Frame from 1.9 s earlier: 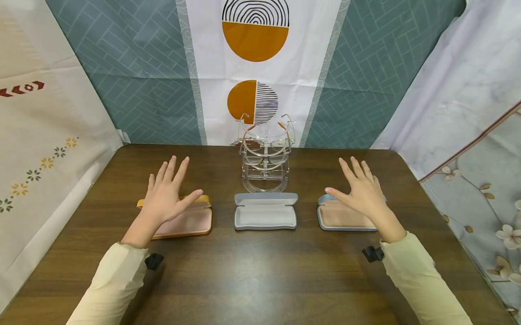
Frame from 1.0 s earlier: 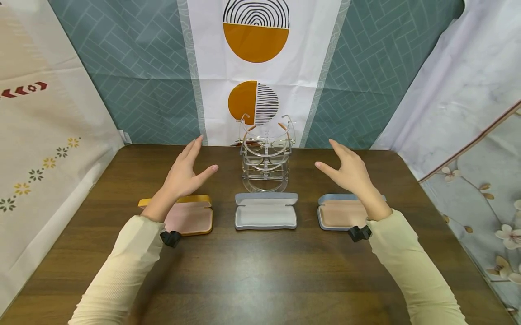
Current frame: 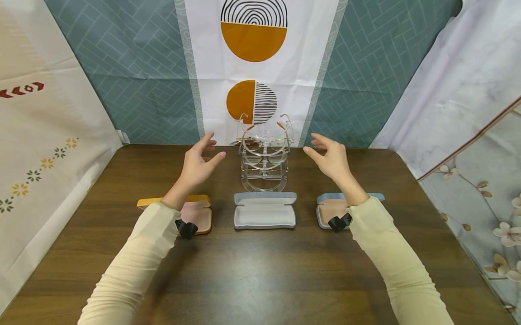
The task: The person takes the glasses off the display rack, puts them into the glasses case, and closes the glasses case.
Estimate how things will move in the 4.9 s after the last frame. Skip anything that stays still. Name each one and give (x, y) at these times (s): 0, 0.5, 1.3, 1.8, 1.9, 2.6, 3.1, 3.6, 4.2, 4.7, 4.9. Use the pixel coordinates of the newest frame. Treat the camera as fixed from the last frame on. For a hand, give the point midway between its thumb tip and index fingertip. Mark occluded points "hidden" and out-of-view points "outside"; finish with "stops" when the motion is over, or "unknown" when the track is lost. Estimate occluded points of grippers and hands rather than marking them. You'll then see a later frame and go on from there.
gold wire-rimmed glasses: (265, 139) (265, 139) (265, 139) (265, 138) (265, 139) (266, 137) (266, 139) (265, 155) (265, 166) (265, 173) (265, 177)
left hand: (216, 143) (222, 141) (230, 135) (234, 135) (236, 136) (236, 134) (234, 138) (231, 148) (230, 161) (229, 167) (228, 171)
right hand: (306, 141) (301, 139) (292, 136) (291, 135) (290, 135) (292, 133) (293, 136) (294, 145) (296, 156) (296, 162) (295, 166)

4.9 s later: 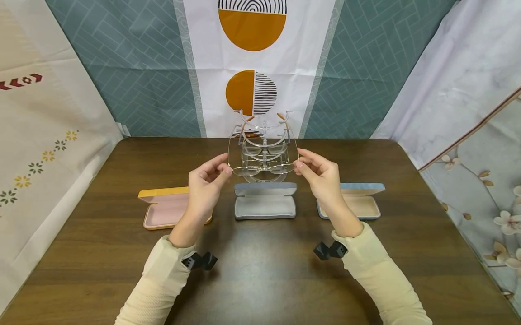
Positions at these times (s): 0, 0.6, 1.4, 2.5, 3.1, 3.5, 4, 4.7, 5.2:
gold wire-rimmed glasses: (264, 168) (262, 182) (261, 193) stops
left hand: (227, 162) (225, 177) (225, 189) (227, 191) stops
right hand: (295, 157) (294, 170) (293, 182) stops

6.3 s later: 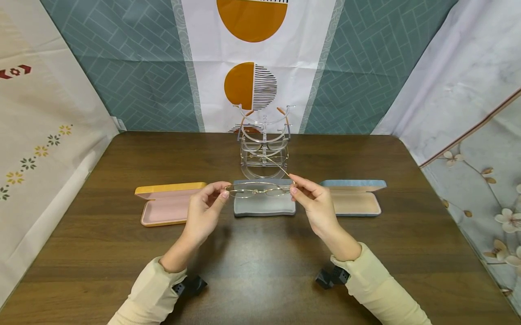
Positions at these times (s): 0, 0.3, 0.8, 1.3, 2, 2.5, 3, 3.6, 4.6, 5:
gold wire-rimmed glasses: (260, 190) (260, 191) (261, 191) (260, 191) (261, 191) (262, 191) (263, 193) (263, 194) (254, 199) (246, 201)
left hand: (227, 190) (227, 190) (227, 190) (226, 191) (227, 191) (228, 192) (228, 191) (234, 197) (231, 206) (222, 208)
right hand: (287, 183) (287, 183) (288, 184) (287, 185) (287, 187) (288, 187) (289, 189) (288, 188) (278, 202) (267, 204)

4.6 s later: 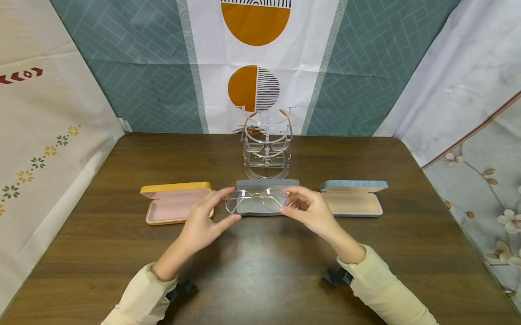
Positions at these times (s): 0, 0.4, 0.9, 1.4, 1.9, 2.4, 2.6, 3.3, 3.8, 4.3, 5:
gold wire-rimmed glasses: (256, 198) (248, 200) (236, 202) (226, 199) (218, 199) (210, 201) (206, 202) (200, 204) (193, 204) (187, 204) (181, 205)
left hand: (234, 205) (226, 207) (214, 209) (203, 207) (196, 205) (189, 207) (186, 206) (179, 206) (174, 208) (166, 207) (160, 210)
right hand: (280, 201) (270, 203) (259, 206) (247, 203) (237, 201) (228, 205) (225, 205) (218, 206) (212, 206) (206, 205) (202, 208)

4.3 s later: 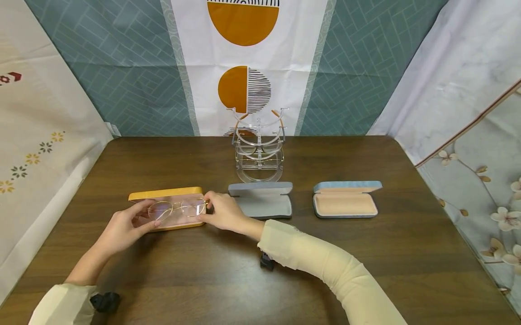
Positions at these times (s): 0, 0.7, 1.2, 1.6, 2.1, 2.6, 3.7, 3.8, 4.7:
left hand: (155, 214) (149, 217) (151, 217) (150, 219) (149, 219) (134, 218) (132, 193) (134, 194) (137, 196)
right hand: (197, 210) (193, 214) (191, 213) (192, 214) (193, 213) (198, 205) (193, 188) stops

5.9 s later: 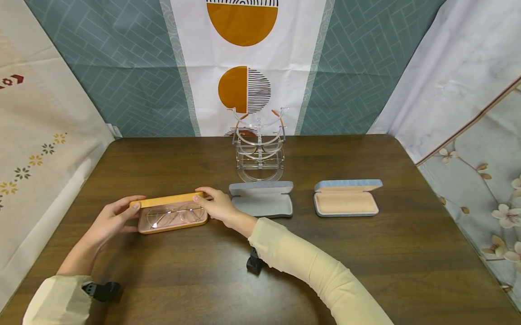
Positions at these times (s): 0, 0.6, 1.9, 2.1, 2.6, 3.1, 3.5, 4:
left hand: (140, 202) (140, 204) (139, 207) (139, 207) (140, 207) (141, 211) (142, 217) (142, 216)
right hand: (191, 194) (191, 196) (191, 200) (191, 201) (191, 204) (191, 207) (194, 213) (194, 211)

